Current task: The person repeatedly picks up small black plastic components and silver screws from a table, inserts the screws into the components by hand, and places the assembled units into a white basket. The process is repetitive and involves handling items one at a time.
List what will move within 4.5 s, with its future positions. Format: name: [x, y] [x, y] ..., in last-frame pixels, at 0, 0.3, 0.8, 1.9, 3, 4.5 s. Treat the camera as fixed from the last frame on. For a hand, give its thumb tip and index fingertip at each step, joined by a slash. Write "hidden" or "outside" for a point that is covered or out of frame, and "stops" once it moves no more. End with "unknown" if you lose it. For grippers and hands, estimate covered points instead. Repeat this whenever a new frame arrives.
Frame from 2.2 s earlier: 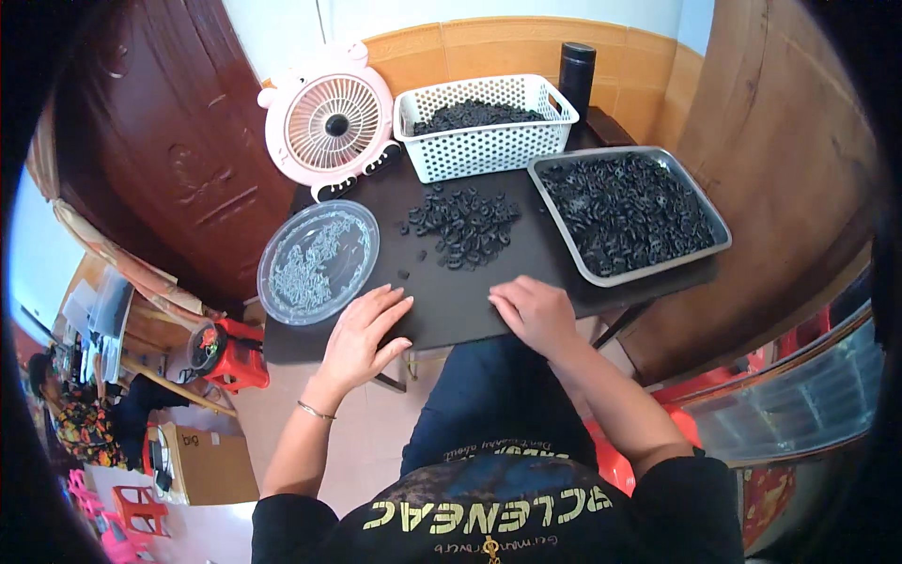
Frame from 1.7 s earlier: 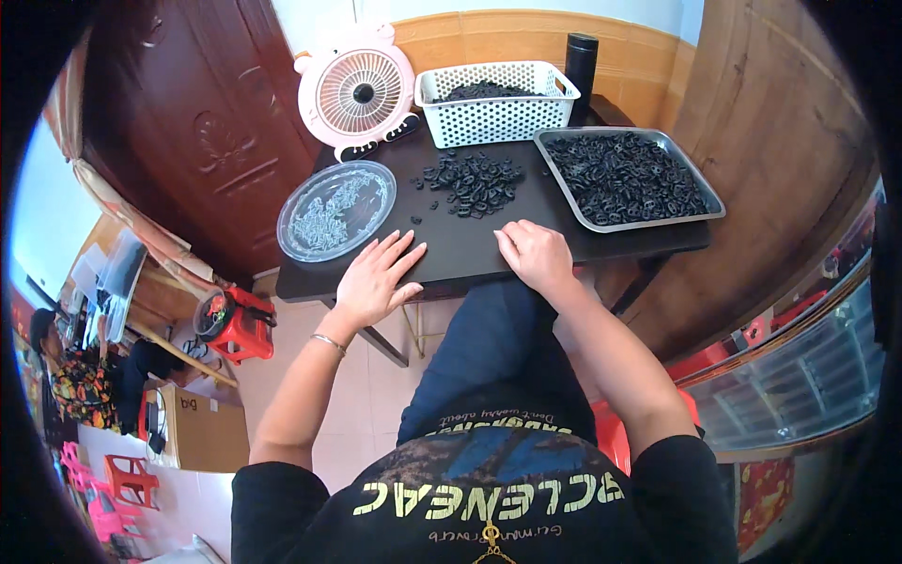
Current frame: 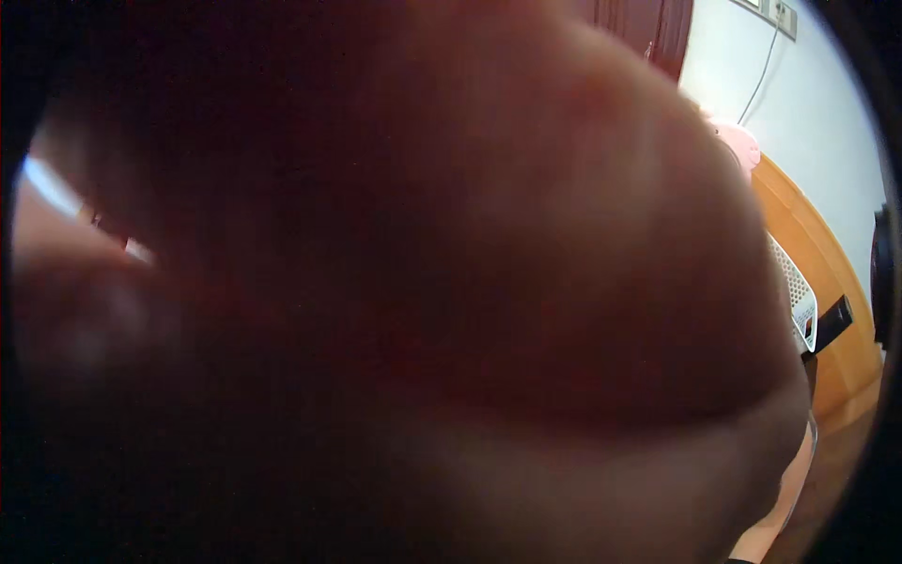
left hand: [620, 356]/[655, 340] [625, 361]/[657, 339] [622, 361]/[654, 340] [641, 251]/[648, 247] [709, 288]/[712, 283] [702, 294]/[704, 287]
right hand: [354, 290]/[321, 249] [369, 265]/[338, 239] [432, 237]/[391, 223] [715, 313]/[715, 301] [680, 326]/[679, 316] [708, 309]/[712, 300]

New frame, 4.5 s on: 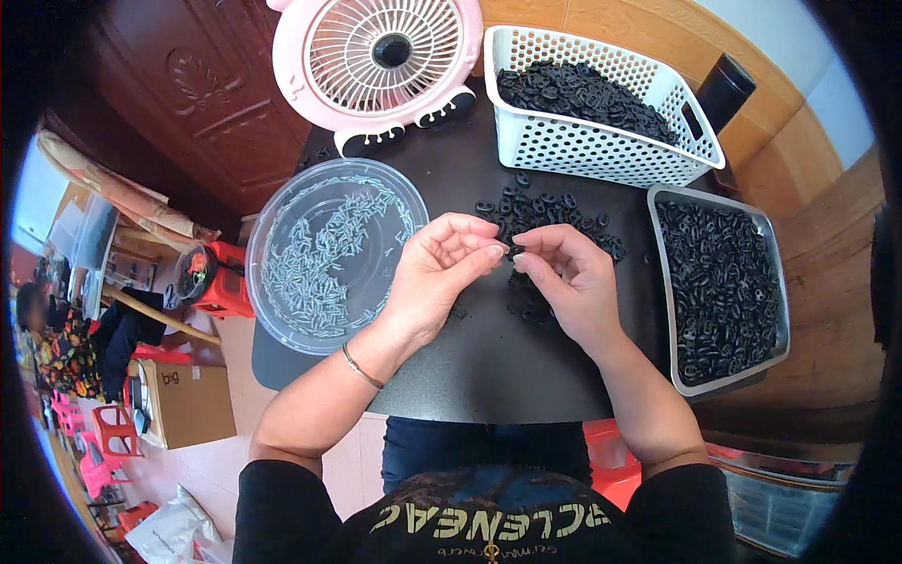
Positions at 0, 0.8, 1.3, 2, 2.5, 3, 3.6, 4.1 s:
black oval plastic component: [516, 251] [513, 255] [515, 249] [515, 253] [513, 248] [513, 250] [571, 208] [550, 240]
left hand: [496, 251]/[493, 232] [499, 260]/[494, 239] [498, 246]/[497, 251] [500, 258]/[500, 255] [496, 245]/[493, 254] [498, 255]/[495, 258] [509, 278]/[531, 249] [507, 284]/[521, 264]
right hand: [523, 260]/[520, 241] [520, 264]/[520, 251] [523, 259]/[521, 243] [521, 263]/[518, 249] [522, 257]/[518, 241] [522, 259]/[516, 243] [579, 216]/[571, 199] [564, 240]/[556, 226]

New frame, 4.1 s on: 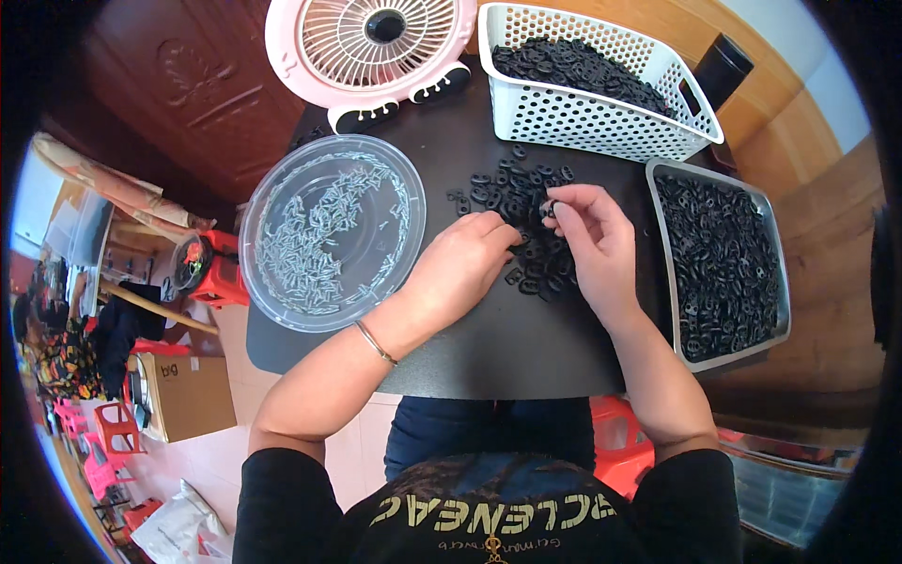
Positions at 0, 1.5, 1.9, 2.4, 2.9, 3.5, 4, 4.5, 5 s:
black oval plastic component: [548, 209] [533, 231] [528, 236] [526, 235] [527, 233] [527, 233] [526, 237] [524, 243] [525, 258]
left hand: [505, 256]/[519, 235] [506, 236]/[513, 210] [505, 238]/[512, 211] [511, 241]/[518, 215] [514, 240]/[521, 214] [513, 240]/[519, 214] [513, 247]/[521, 226] [508, 242]/[513, 216] [510, 257]/[511, 215]
right hand: [563, 209]/[554, 195] [539, 241]/[536, 223] [538, 244]/[535, 225] [534, 245]/[533, 227] [535, 243]/[536, 224] [534, 244]/[537, 224] [530, 248]/[539, 235] [519, 262]/[522, 222] [513, 278]/[520, 245]

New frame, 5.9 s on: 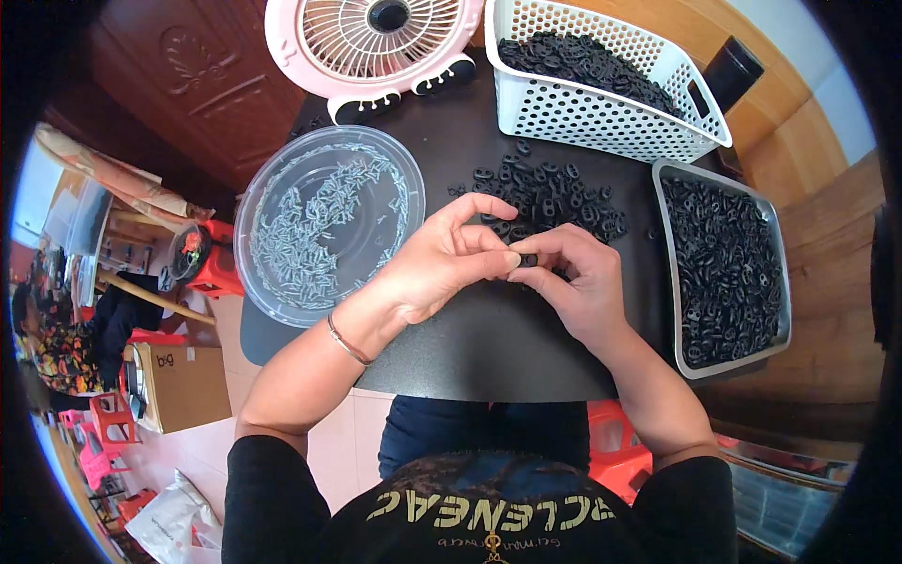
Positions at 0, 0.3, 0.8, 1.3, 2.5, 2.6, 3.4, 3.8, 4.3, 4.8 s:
black oval plastic component: [527, 261] [521, 256] [541, 21] hidden hidden hidden hidden hidden hidden hidden
black oval plastic component: [526, 259] [518, 255] [541, 19] hidden hidden hidden hidden hidden hidden hidden
black oval plastic component: hidden hidden [452, 282] [452, 282] [543, 218] [551, 211] [527, 227] stops
left hand: [509, 258]/[510, 214] [490, 239]/[491, 201] [370, 200]/[374, 192] [382, 201]/[384, 195] [373, 201]/[372, 191] [381, 198]/[377, 191] [506, 231]/[507, 206] [506, 236]/[506, 207] [507, 226]/[507, 209] [508, 234]/[507, 238]
right hand: [516, 275]/[520, 244] [515, 270]/[520, 238] [550, 31]/outside [499, 261]/[493, 240] [546, 228]/[543, 212] [553, 220]/[548, 204] [535, 237]/[534, 218] [530, 241]/[530, 223] [535, 233]/[530, 217] [530, 238]/[523, 219]

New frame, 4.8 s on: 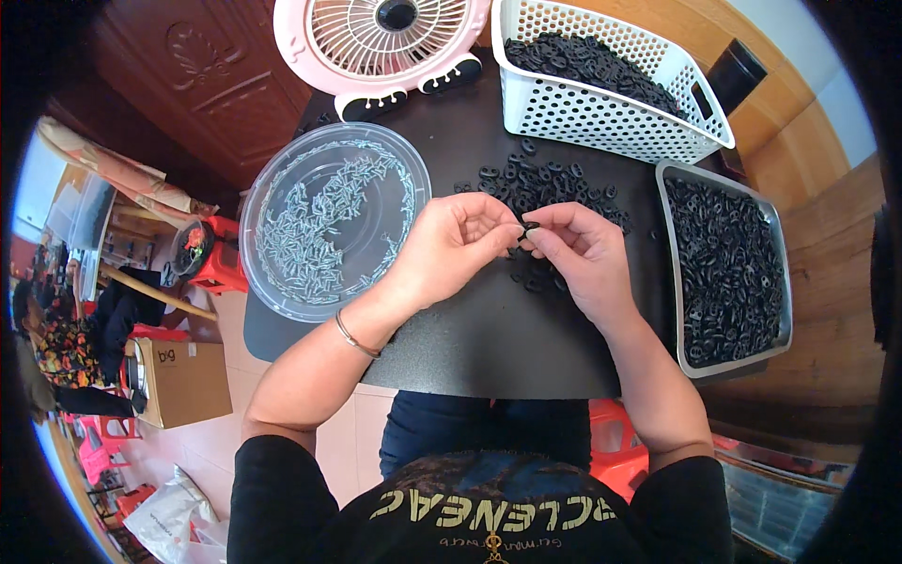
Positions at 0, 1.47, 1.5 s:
black oval plastic component: [530, 226] [546, 208] [545, 211]
left hand: [514, 231]/[513, 235] [510, 217]/[515, 202] [511, 218]/[517, 200]
right hand: [536, 235]/[529, 217] [555, 220]/[549, 200] [553, 222]/[546, 202]

